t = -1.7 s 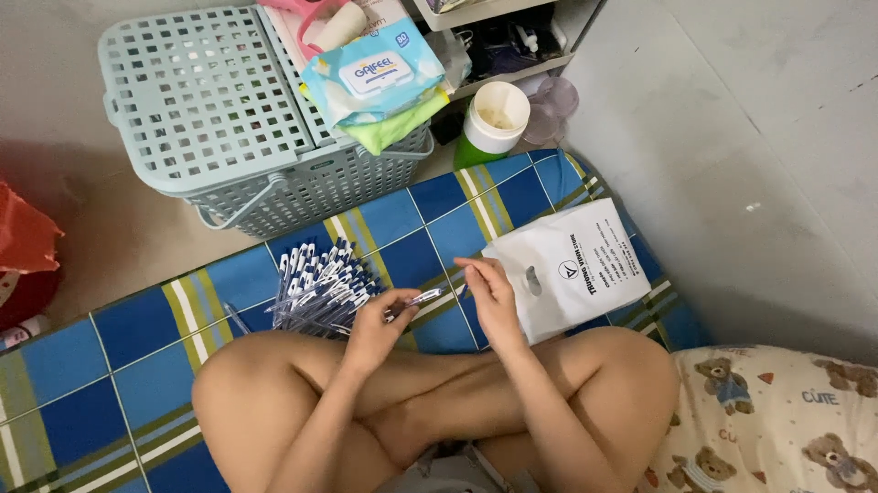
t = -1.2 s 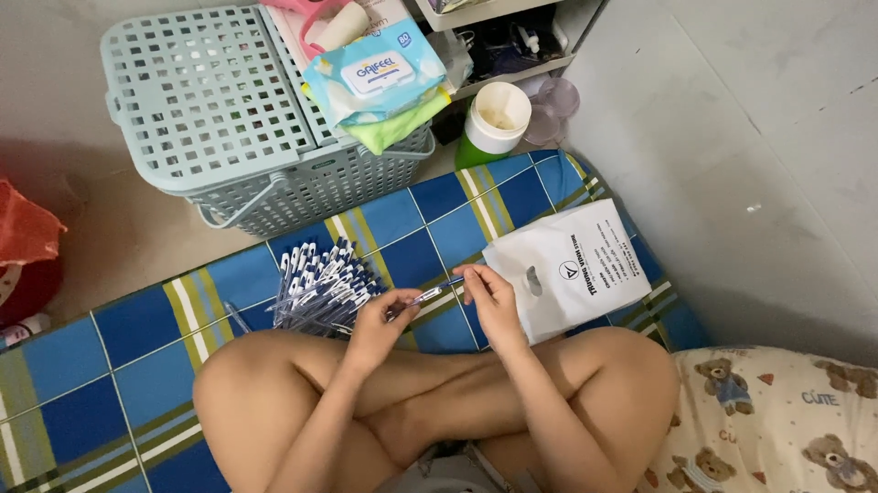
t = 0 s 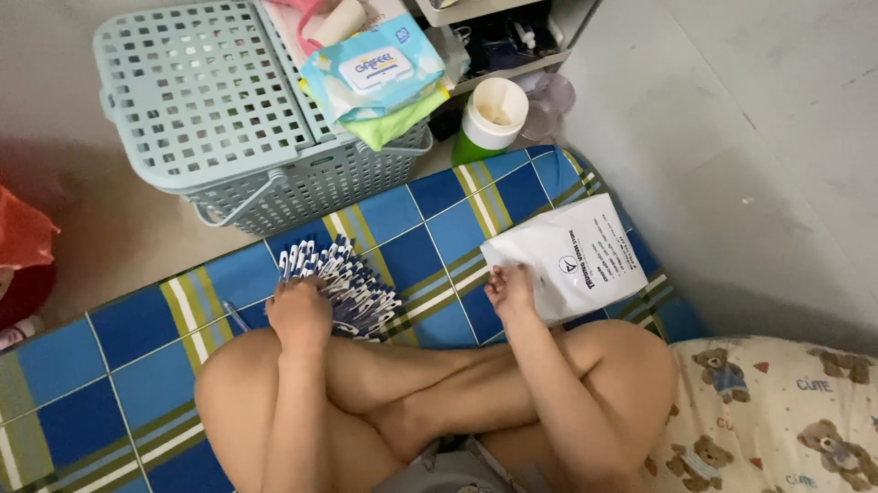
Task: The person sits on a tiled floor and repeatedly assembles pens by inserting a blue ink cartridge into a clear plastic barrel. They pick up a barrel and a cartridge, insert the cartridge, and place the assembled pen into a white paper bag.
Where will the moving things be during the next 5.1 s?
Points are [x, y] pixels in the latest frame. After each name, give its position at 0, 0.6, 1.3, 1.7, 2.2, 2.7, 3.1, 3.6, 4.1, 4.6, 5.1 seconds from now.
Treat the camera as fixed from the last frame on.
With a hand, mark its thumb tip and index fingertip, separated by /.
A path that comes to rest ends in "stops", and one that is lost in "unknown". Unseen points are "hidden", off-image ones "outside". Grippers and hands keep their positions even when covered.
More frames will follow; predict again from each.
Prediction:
white printed bag: [568, 260] [579, 254] [580, 252] [586, 254] [571, 259] stops
clear pen barrel with white clip: hidden hidden hidden hidden [511, 284] [445, 278] [435, 289] [439, 290] [434, 274] [419, 260] [395, 274]
blue ink cartridge: hidden hidden hidden hidden hidden hidden hidden [465, 265] [459, 283] [458, 269] [463, 268]
left hand: [317, 293]/[324, 291] [382, 293]/[390, 285] [545, 307]/[545, 268] [521, 298]/[533, 280] [513, 289]/[520, 263] [445, 286]/[447, 283] [432, 301]/[433, 289] [433, 299]/[443, 295] [435, 275]/[440, 267] [411, 264]/[420, 261] [385, 276]/[400, 281]
right hand: [505, 266]/[517, 263] [549, 267]/[548, 256] [555, 279]/[549, 282] [570, 280]/[562, 287] [531, 261]/[533, 269] [463, 255]/[461, 257] [451, 264]/[448, 268] [481, 244]/[473, 250] [457, 257]/[437, 272] [468, 258]/[464, 258] [477, 256]/[468, 258]

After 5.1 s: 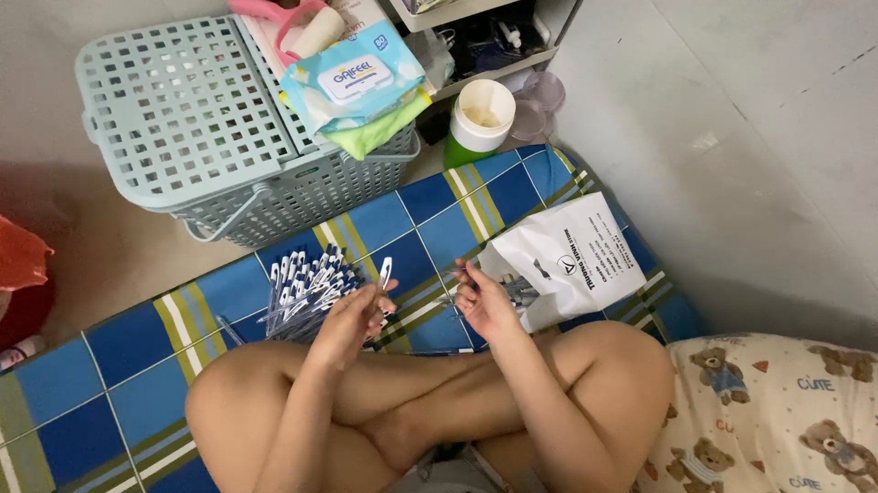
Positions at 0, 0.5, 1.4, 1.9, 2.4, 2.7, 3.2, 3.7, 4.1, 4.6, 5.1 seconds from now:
clear pen barrel with white clip: [381, 285] [399, 297] [406, 299] [413, 304] [409, 307] [410, 313] [274, 294] hidden hidden hidden hidden
clear pen barrel with white clip: hidden hidden hidden hidden hidden hidden hidden [420, 326] [418, 304] [410, 300] [415, 286]
blue ink cartridge: hidden hidden hidden hidden hidden hidden hidden hidden hidden [455, 270] [445, 292]
left hand: [371, 288]/[387, 291] [397, 303]/[405, 290] [400, 305]/[408, 293] [410, 308]/[419, 300] [407, 312]/[413, 303] [406, 316]/[414, 309] [323, 319]/[329, 313] [401, 324]/[408, 312] [413, 311]/[414, 303] [406, 307]/[413, 300] [407, 281]/[410, 281]
right hand: [467, 262]/[459, 264] [476, 254]/[469, 251] [463, 265]/[446, 262] [456, 266]/[442, 267] [439, 277]/[444, 311] [426, 296]/[436, 328] [462, 345]/[463, 345] [437, 339]/[440, 320] [437, 283]/[438, 283] [478, 254]/[470, 256] [444, 269]/[427, 281]

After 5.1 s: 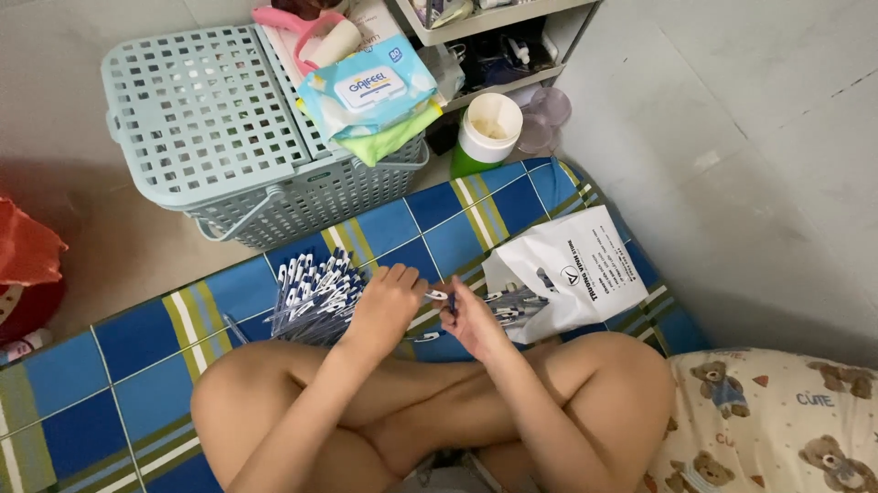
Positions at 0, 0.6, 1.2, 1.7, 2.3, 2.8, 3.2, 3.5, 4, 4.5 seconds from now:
clear pen barrel with white clip: [423, 293] [389, 284] [396, 292] [399, 299] [407, 305] [411, 309] [411, 311] [414, 311] [419, 319] hidden
blue ink cartridge: [451, 300] [447, 278] [455, 283] [454, 282] [441, 291] [447, 288] hidden hidden hidden hidden
left hand: [414, 288]/[418, 288] [383, 288]/[385, 282] [390, 293]/[402, 297] [396, 303]/[403, 300] [402, 310]/[410, 306] [403, 311]/[416, 310] [403, 315]/[413, 315] [406, 314]/[414, 314] [416, 325]/[420, 325] [401, 337]/[406, 338]
right hand: [452, 277]/[434, 289] [478, 272]/[468, 275] [484, 269]/[473, 278] [494, 263]/[480, 271] [449, 281]/[439, 275] [464, 274]/[448, 275] [444, 283]/[439, 298] [451, 293]/[443, 300] [437, 298]/[447, 338] [465, 320]/[470, 329]

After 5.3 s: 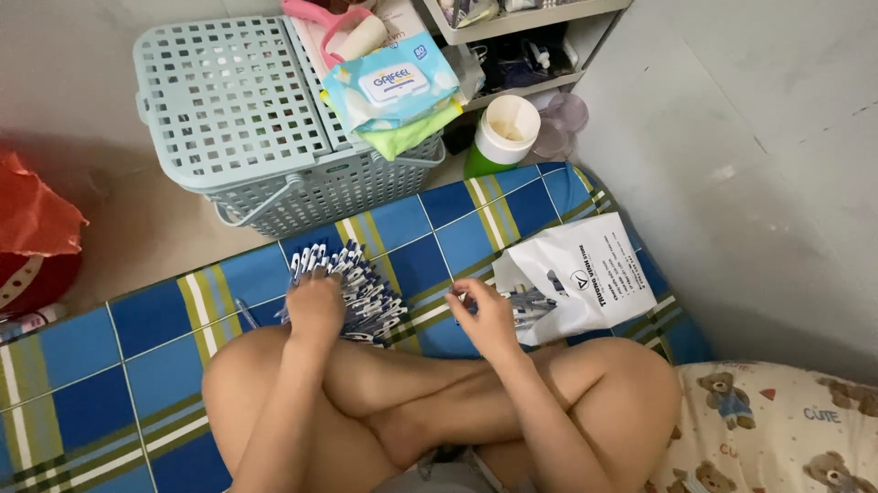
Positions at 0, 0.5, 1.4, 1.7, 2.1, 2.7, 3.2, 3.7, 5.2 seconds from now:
clear pen barrel with white clip: hidden [425, 300] [430, 315] [426, 297] [438, 280] [428, 259] [431, 272] [440, 278] [441, 283]
blue ink cartridge: hidden hidden [485, 288] [456, 299] [466, 300] [486, 283] [478, 275] [478, 278] [466, 271]
left hand: [330, 291]/[332, 294] [421, 306]/[428, 300] [429, 319]/[435, 316] [423, 295]/[424, 297] [434, 273]/[435, 277] [419, 257]/[429, 257] [424, 272]/[433, 268] [437, 279]/[443, 273] [436, 294]/[438, 282]
right hand: [448, 295]/[453, 290] [414, 332]/[417, 322] [510, 269]/[501, 262] [467, 282]/[452, 283] [466, 281]/[461, 287] [497, 275]/[498, 273] [499, 271]/[500, 259] [468, 271]/[481, 255] [476, 268]/[467, 258]

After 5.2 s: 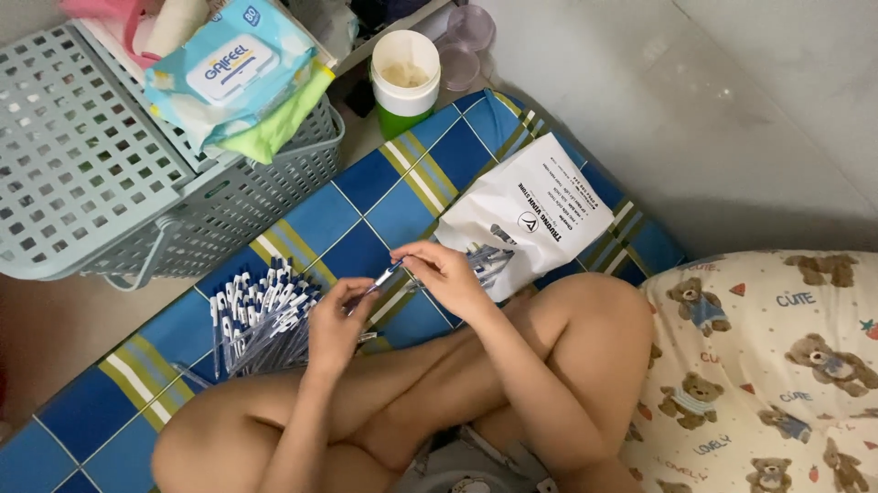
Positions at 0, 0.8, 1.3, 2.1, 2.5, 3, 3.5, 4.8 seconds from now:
clear pen barrel with white clip: [376, 285] [305, 298] hidden hidden hidden hidden hidden hidden
clear pen barrel with white clip: hidden hidden hidden [404, 279] [403, 280] [402, 279] [372, 258] [359, 288]
blue ink cartridge: hidden hidden hidden hidden [423, 246] [441, 254] [420, 266] [425, 249]
left hand: [376, 296]/[375, 282] [333, 321]/[328, 306] [432, 277]/[431, 270] [395, 297]/[395, 291] [392, 296]/[406, 293] [384, 295]/[387, 285] [343, 258]/[357, 249] [360, 295]/[358, 287]
right hand: [406, 260]/[393, 251] [434, 229]/[426, 251] [443, 227]/[430, 242] [426, 239]/[419, 244] [433, 229]/[423, 235] [451, 220]/[437, 230] [412, 245]/[402, 251] [457, 218]/[445, 236]

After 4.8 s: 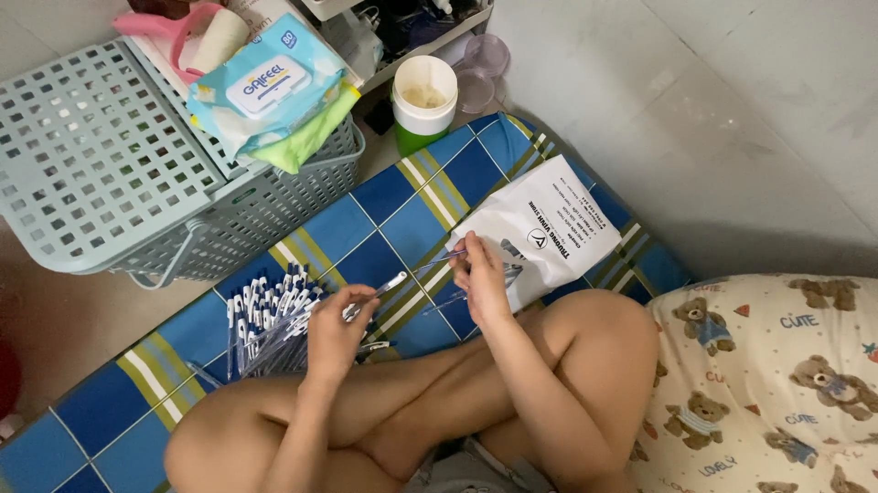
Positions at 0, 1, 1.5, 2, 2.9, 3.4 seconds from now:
blue ink cartridge: [439, 260] [435, 272] [424, 272] [415, 275] hidden hidden
left hand: [376, 302]/[374, 294] [378, 307]/[377, 300] [386, 308]/[384, 302] [382, 310]/[381, 302] [365, 323]/[364, 315] [350, 310]/[355, 312]
right hand: [470, 231]/[458, 248] [426, 259]/[422, 254] [436, 255]/[426, 256] [421, 264]/[416, 259] [420, 275]/[425, 295] [411, 310]/[411, 303]

